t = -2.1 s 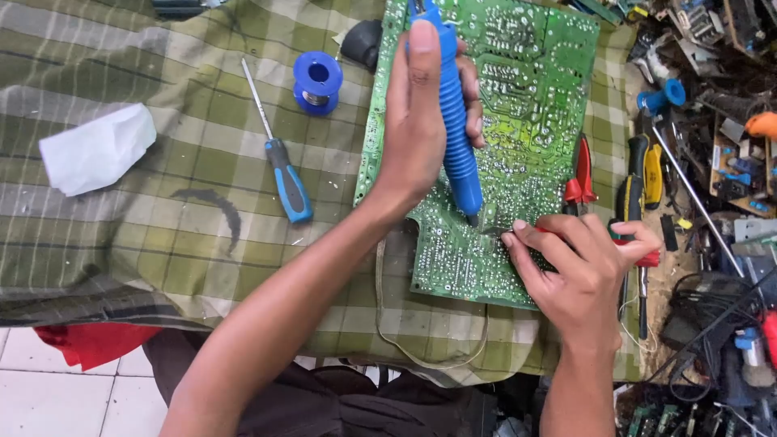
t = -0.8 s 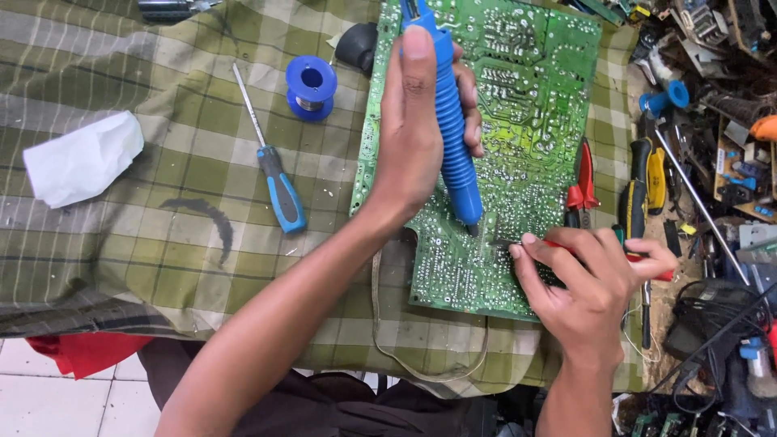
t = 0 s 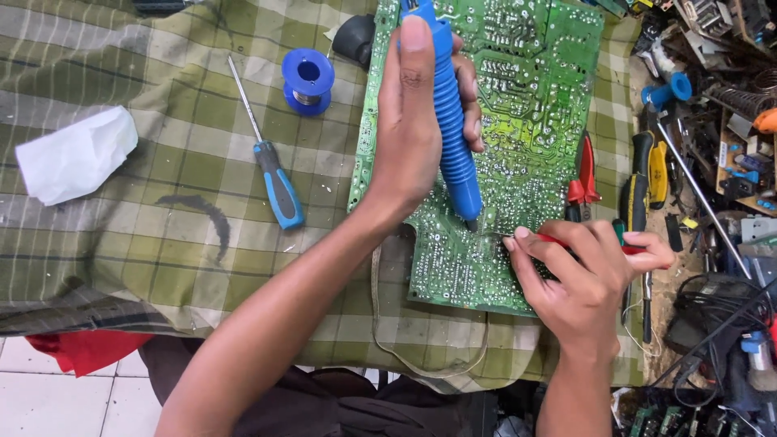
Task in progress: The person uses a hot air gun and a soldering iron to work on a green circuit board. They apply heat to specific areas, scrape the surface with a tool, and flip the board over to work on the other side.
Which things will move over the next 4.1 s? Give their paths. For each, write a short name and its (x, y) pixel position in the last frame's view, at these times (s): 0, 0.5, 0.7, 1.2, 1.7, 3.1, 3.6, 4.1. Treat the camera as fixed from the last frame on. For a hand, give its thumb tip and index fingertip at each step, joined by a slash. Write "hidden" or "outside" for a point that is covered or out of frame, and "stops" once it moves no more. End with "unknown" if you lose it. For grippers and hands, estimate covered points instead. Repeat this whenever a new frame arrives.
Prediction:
red utility knife: (575, 245) (577, 244) (575, 244) (575, 244) (575, 244) (586, 229) stops
right hand: (512, 231)/(521, 248) (511, 228)/(525, 243) (512, 230)/(523, 244) (511, 227)/(523, 242) (510, 227)/(522, 239) (515, 217)/(526, 230) stops

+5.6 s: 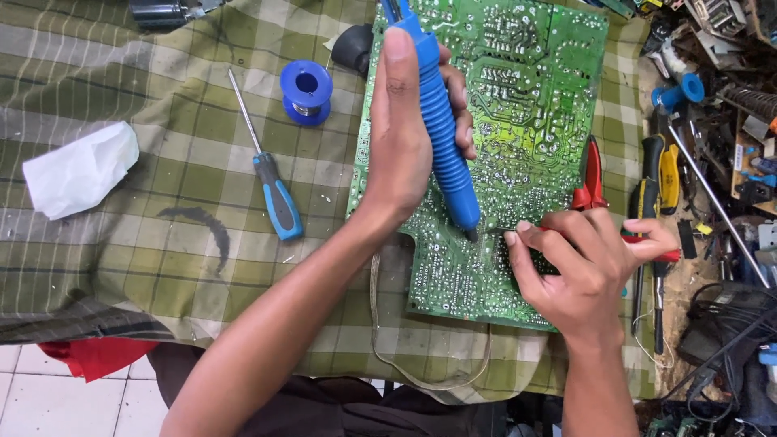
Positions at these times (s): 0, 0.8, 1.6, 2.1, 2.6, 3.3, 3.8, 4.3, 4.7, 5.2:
blue desoldering pump: (436, 112) (437, 117) (442, 113) (417, 98) (423, 95) (423, 96) (422, 96) (325, 60) (327, 46) (337, 48)
red utility knife: (585, 242) (584, 244) (597, 247) (624, 204) (606, 219) (604, 235) (605, 233) (575, 197) (547, 176) (551, 186)
left hand: (392, 46)/(451, 63) (395, 50)/(451, 66) (398, 46)/(454, 62) (363, 29)/(432, 55) (382, 34)/(437, 54) (377, 35)/(433, 56) (377, 36)/(433, 56) outside/(334, 22) outside/(336, 5) outside/(350, 10)
right hand: (514, 218)/(522, 253) (510, 225)/(522, 253) (523, 220)/(531, 248) (518, 205)/(537, 193) (512, 208)/(539, 217) (504, 235)/(526, 240) (505, 236)/(526, 239) (503, 199)/(507, 199) (471, 170)/(479, 169) (472, 189)/(481, 190)

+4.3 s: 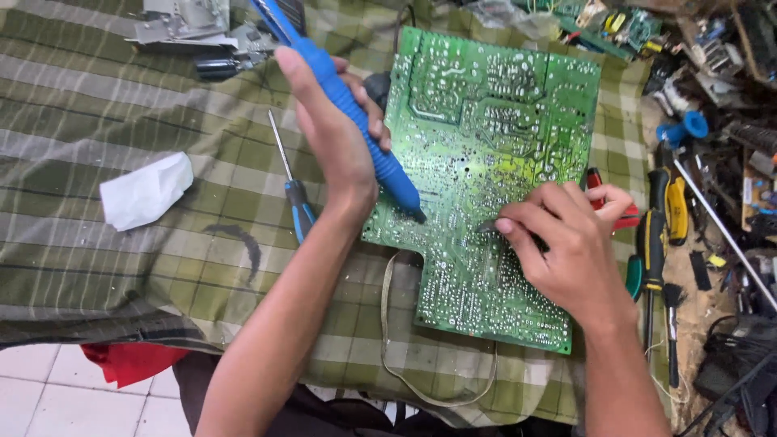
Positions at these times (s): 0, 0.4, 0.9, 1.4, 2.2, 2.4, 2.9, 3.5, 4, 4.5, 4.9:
blue desoldering pump: (345, 106) (347, 95) (355, 97) (355, 95) (356, 99) (360, 97) (356, 99) stops
red utility knife: (560, 221) (534, 202) (540, 211) (545, 212) stops
left hand: (289, 65)/(353, 77) (295, 50)/(356, 65) (306, 58)/(366, 68) (304, 57)/(365, 68) (303, 61)/(365, 71) (309, 58)/(369, 71) (302, 61)/(367, 71) (306, 66)/(371, 76) stops
right hand: (496, 222)/(501, 222) (468, 196)/(476, 195) (470, 213)/(478, 214) (475, 203)/(481, 217) (472, 201)/(480, 218) (471, 201)/(483, 221) (475, 200)/(483, 220) (477, 209)/(485, 219) (475, 212)/(482, 216) (477, 210)/(484, 216) (475, 205)/(479, 213)

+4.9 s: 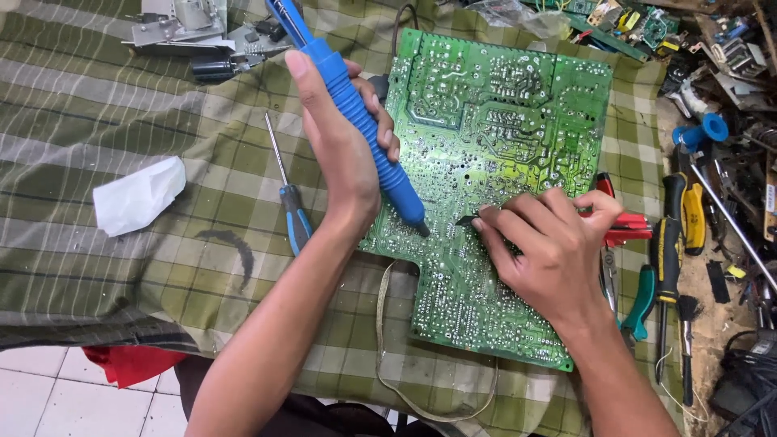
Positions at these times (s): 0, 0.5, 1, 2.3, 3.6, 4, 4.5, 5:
red utility knife: (554, 225) (556, 227) (553, 227) (548, 229) (546, 232) (545, 231) (551, 245) (537, 245)
right hand: (479, 211)/(484, 219) (481, 212)/(488, 221) (478, 214)/(485, 221) (474, 219)/(484, 226) (470, 224)/(477, 233) (471, 224)/(478, 233) (502, 237)/(495, 238) (478, 260)/(476, 251)

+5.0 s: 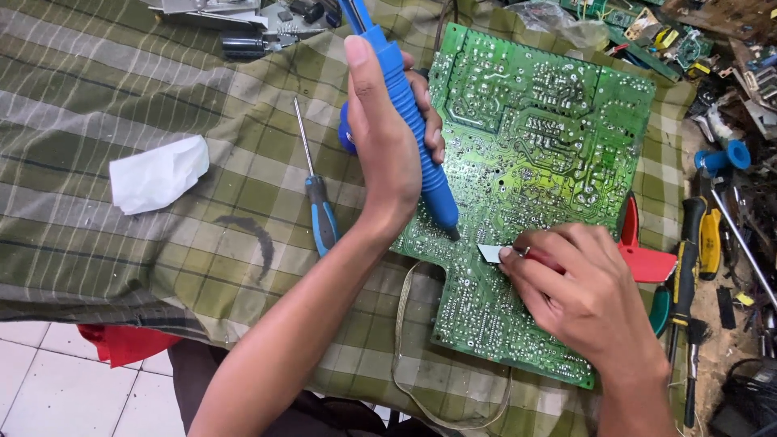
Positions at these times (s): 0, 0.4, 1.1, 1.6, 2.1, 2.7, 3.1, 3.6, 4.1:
left hand: (355, 60)/(415, 71) (342, 49)/(406, 62) (355, 53)/(412, 70) (357, 61)/(414, 73) (357, 62)/(413, 77) (348, 59)/(411, 72) (352, 58)/(411, 69) (352, 47)/(411, 67) (352, 51)/(412, 67)
right hand: (511, 269)/(511, 260) (498, 250)/(513, 264) (498, 252)/(504, 264) (500, 255)/(509, 265) (501, 256)/(508, 265) (502, 256)/(509, 262) (514, 224)/(507, 220) (503, 224)/(510, 218) (508, 226)/(516, 227)

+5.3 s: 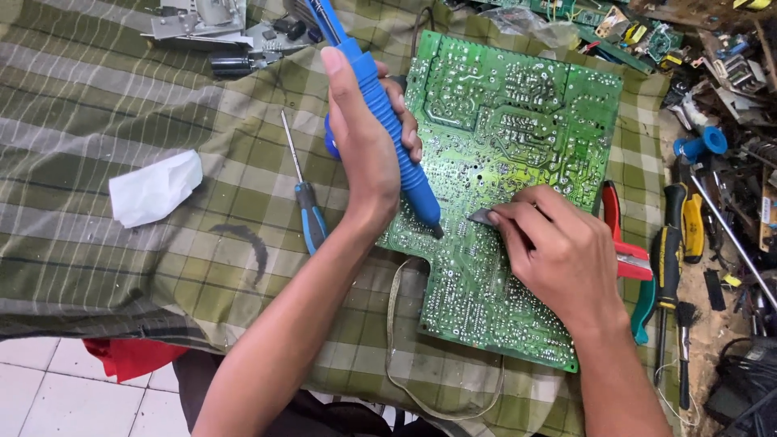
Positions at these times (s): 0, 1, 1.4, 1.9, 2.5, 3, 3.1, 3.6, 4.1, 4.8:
blue desoldering pump: (378, 104) (383, 104) (382, 106) (386, 109) (388, 110) (389, 109) (389, 109) (411, 94) (405, 119) (388, 79)
red utility knife: (561, 240) (585, 257) (570, 261) (575, 260) (571, 257) (568, 260) (575, 261) (631, 237) (651, 278) (651, 278)
black and yellow screwdriver: (669, 262) (669, 262) (669, 262) (669, 262) (669, 262) (669, 262) (669, 262) (686, 272) (703, 281) outside
left hand: (333, 63)/(390, 79) (338, 67)/(396, 77) (335, 65)/(394, 75) (339, 66)/(395, 75) (343, 69)/(394, 76) (346, 69)/(402, 75) (344, 69)/(399, 77) (390, 71)/(415, 82) (386, 84)/(414, 100) (362, 73)/(411, 86)
right hand: (496, 214)/(502, 215) (523, 229)/(521, 226) (500, 243)/(501, 234) (508, 244)/(501, 246) (506, 237)/(502, 245) (505, 243)/(499, 250) (511, 246)/(505, 250) (650, 188)/(654, 187) (700, 251)/(714, 255) outside

